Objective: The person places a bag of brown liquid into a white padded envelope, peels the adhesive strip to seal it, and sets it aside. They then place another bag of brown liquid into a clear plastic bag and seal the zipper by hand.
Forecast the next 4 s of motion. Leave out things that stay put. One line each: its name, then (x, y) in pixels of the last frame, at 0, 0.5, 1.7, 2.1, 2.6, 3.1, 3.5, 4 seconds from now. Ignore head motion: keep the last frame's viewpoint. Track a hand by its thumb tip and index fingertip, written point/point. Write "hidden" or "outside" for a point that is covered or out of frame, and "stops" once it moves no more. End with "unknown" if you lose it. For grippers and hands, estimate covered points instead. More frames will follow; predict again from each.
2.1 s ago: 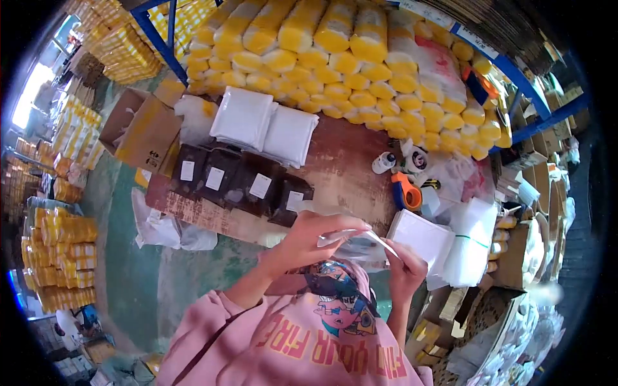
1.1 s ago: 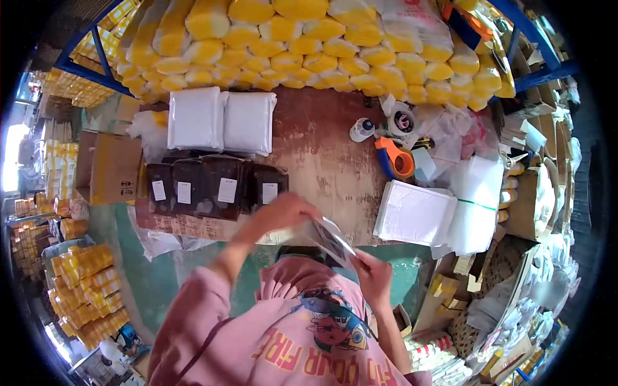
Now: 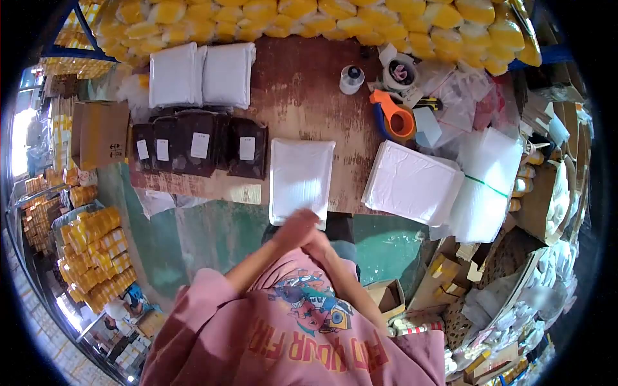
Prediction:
left hand: (311, 227)/(312, 224) (271, 220)/(269, 220) (314, 224)/(315, 224) (160, 278)/(156, 278) (35, 252)/(33, 255) (78, 143)/(78, 141) (154, 167)/(152, 158) (284, 205)/(281, 202)
right hand: (303, 231)/(298, 229) (325, 221)/(324, 222) (327, 220)/(324, 222) (332, 220)/(329, 222) (334, 228)/(330, 231) (342, 267)/(339, 267) (349, 252)/(350, 251) (315, 205)/(326, 211)

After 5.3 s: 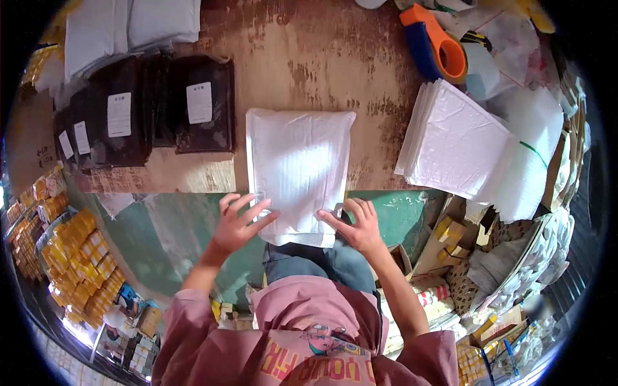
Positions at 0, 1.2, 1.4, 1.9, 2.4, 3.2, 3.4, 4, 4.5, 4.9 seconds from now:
white padded envelope (filled): (298, 174) (299, 164) (299, 163) (299, 149) stops
left hand: (260, 219)/(275, 213) (254, 220)/(259, 220) (252, 220)/(266, 213) (258, 204)/(252, 208) (260, 191)/(251, 203) (259, 193)/(250, 201) (272, 199)/(252, 190) (250, 192)/(254, 204) (243, 186)/(251, 203) (251, 187)/(252, 200)
right hand: (341, 223)/(321, 211) (343, 222)/(344, 219) (348, 220)/(347, 219) (348, 203)/(359, 208) (347, 188)/(349, 194) (350, 188)/(357, 198) (334, 198)/(344, 193) (310, 196)/(332, 187) (310, 191)/(330, 185) (310, 190)/(332, 185)

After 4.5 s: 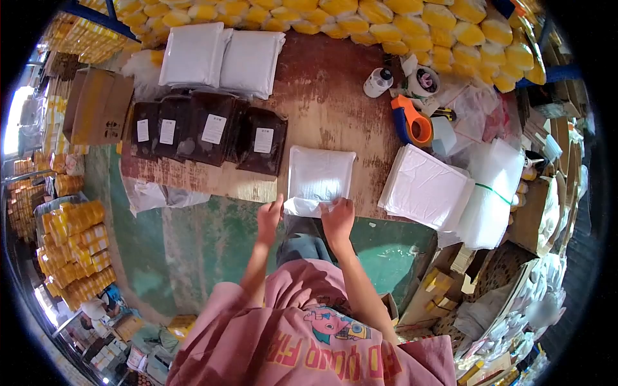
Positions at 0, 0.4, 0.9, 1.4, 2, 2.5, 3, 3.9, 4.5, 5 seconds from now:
white padded envelope (filled): (320, 180) (320, 180) (319, 180) (320, 180) (321, 177) (321, 177) (331, 140) (297, 140) (249, 52) (249, 52)
left hand: (280, 197)/(282, 210) (287, 197)/(286, 206) (289, 199)/(286, 197) (292, 199)/(289, 200) (320, 204)/(296, 189) (298, 216)/(303, 199) (315, 162)/(315, 140) (265, 150)/(264, 129) (244, 184)/(249, 174) (250, 179)/(249, 174)
right hand: (322, 205)/(335, 203) (322, 205)/(336, 204) (322, 205)/(336, 204) (323, 206)/(336, 205) (332, 203)/(342, 205) (336, 222)/(331, 203) (349, 159)/(345, 142) (282, 137)/(294, 120) (273, 96)/(284, 81) (260, 140)/(287, 142)

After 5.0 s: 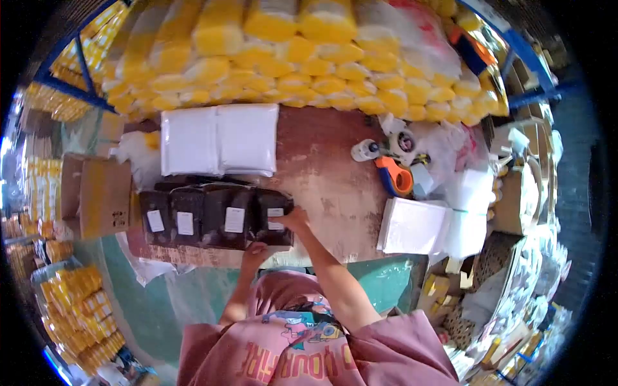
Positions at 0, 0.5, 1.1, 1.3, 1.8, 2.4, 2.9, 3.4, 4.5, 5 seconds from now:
labeled bag of brown liquid: (274, 218) (289, 226) (352, 235) (348, 232) stops
white padded envelope (empty): (416, 227) (416, 227) (416, 227) (416, 227) (414, 226) (383, 236) (307, 197) (288, 176) stops
clear plastic zipper bag: hidden hidden hidden hidden hidden hidden hidden hidden (420, 250) (384, 243)
left hand: (268, 251)/(265, 246) (274, 288)/(275, 286) (344, 254)/(329, 249) (339, 255)/(327, 249) (315, 269)/(310, 258) (385, 269)/(378, 253) (306, 245)/(295, 229) (292, 273)/(292, 270) (415, 264)/(412, 240) (367, 283)/(368, 268)
right hand: (272, 218)/(293, 213) (286, 227)/(298, 211) (353, 235)/(360, 223) (395, 240)/(394, 234) (429, 235)/(436, 234) (395, 261)/(385, 258) (379, 256)/(372, 251) (442, 199)/(443, 197) (431, 237)/(429, 234) (391, 256)/(389, 263)

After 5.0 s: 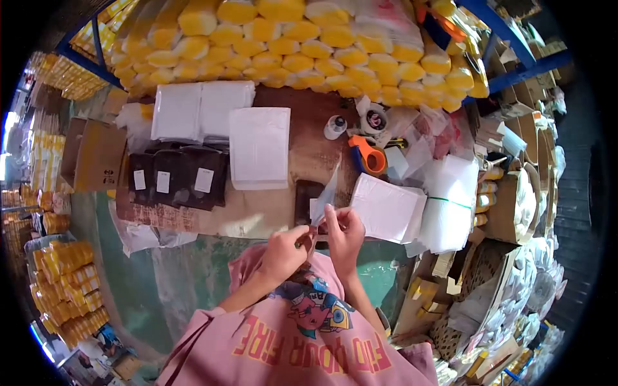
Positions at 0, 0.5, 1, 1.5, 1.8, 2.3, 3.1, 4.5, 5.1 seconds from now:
clear plastic zipper bag: (325, 198) (280, 202) (278, 208) (280, 204) (276, 202) (274, 201) (275, 197) (299, 200) (291, 189)
left hand: (308, 241)/(309, 224) (283, 239)/(285, 231) (288, 228)/(288, 219) (283, 224)/(285, 217) (279, 220)/(282, 214) (278, 218)/(280, 214) (277, 220)/(278, 209) (275, 214)/(277, 205) (266, 204)/(263, 201)
right hand: (331, 210)/(331, 220) (299, 221)/(300, 226) (295, 222)/(293, 222) (292, 215)/(289, 216) (289, 210)/(284, 210) (289, 211)/(282, 208) (282, 219)/(284, 216) (320, 226)/(329, 225) (309, 227)/(315, 227)

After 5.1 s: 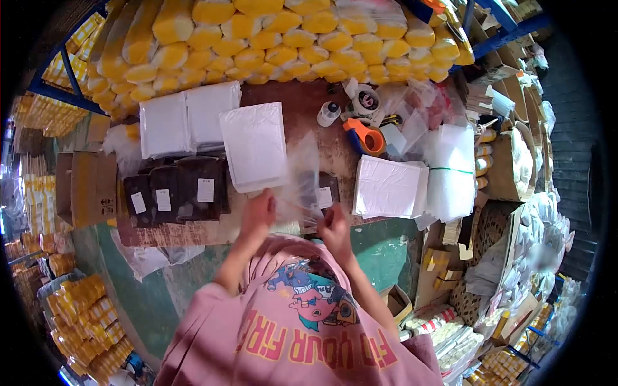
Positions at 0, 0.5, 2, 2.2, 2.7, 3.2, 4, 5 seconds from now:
clear plastic zipper bag: (298, 183) (301, 200) (299, 216) (296, 218) (326, 208) (322, 119) (320, 142) (323, 155)
left hand: (276, 203)/(272, 200) (284, 221)/(288, 218) (288, 249)/(284, 244) (285, 251)/(283, 247) (294, 207)/(290, 201) (300, 154)/(297, 151) (298, 163)/(298, 165) (302, 184)/(300, 183)
right hand: (322, 218)/(329, 217) (329, 222)/(328, 215) (330, 242)/(337, 243) (329, 244)/(334, 244) (353, 207)/(355, 201) (355, 151)/(357, 146) (341, 170)/(339, 170) (342, 191)/(343, 184)

